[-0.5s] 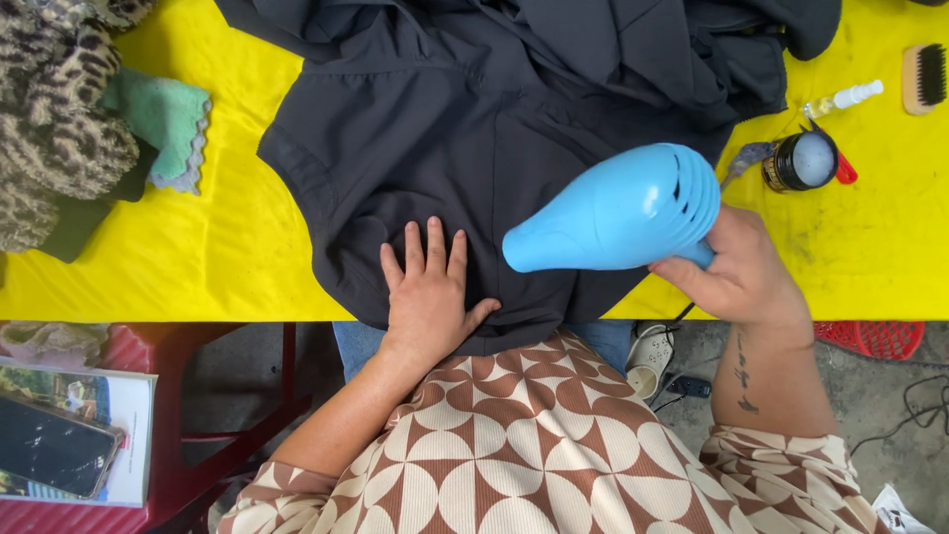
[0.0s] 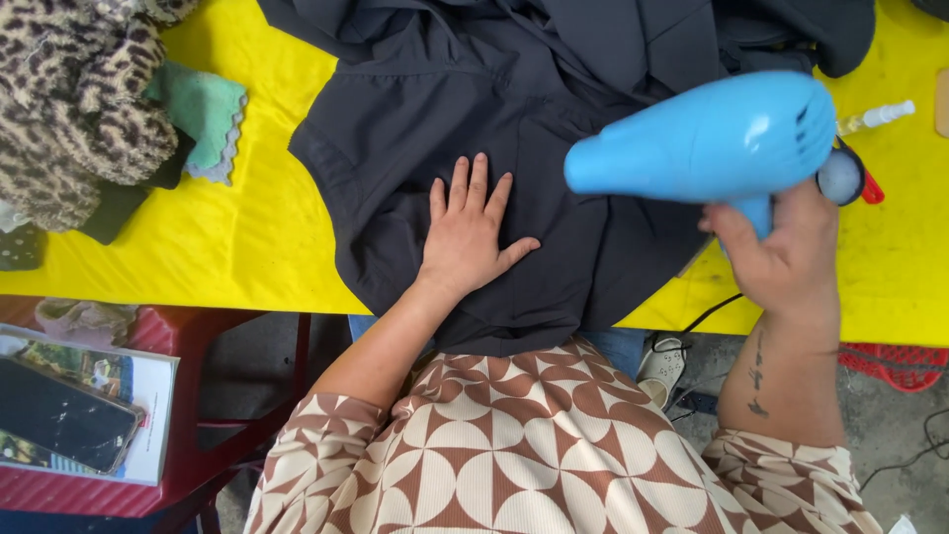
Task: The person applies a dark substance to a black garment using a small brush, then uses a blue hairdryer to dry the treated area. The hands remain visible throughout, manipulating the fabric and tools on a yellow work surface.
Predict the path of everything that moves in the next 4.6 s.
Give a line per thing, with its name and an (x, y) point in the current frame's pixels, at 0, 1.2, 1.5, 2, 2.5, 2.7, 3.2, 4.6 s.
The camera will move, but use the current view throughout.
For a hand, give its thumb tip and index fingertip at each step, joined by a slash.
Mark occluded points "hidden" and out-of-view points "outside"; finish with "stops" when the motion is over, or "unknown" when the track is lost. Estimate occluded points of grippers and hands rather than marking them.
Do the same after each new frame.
blue hairdryer: (719, 141) (727, 113) (724, 115) (681, 157) (703, 166) (704, 166) (685, 104) (706, 126)
left hand: (539, 241)/(506, 173) (531, 238)/(507, 176) (528, 238)/(505, 177) (525, 289)/(513, 228) (530, 224)/(504, 160) (532, 234)/(510, 169) (524, 233)/(516, 193) (523, 227)/(500, 163)
right hand: (712, 204)/(733, 176) (714, 186)/(732, 160) (712, 186)/(731, 161) (685, 225)/(713, 158) (713, 238)/(740, 179) (708, 233)/(750, 188) (678, 169)/(706, 142) (700, 198)/(715, 175)

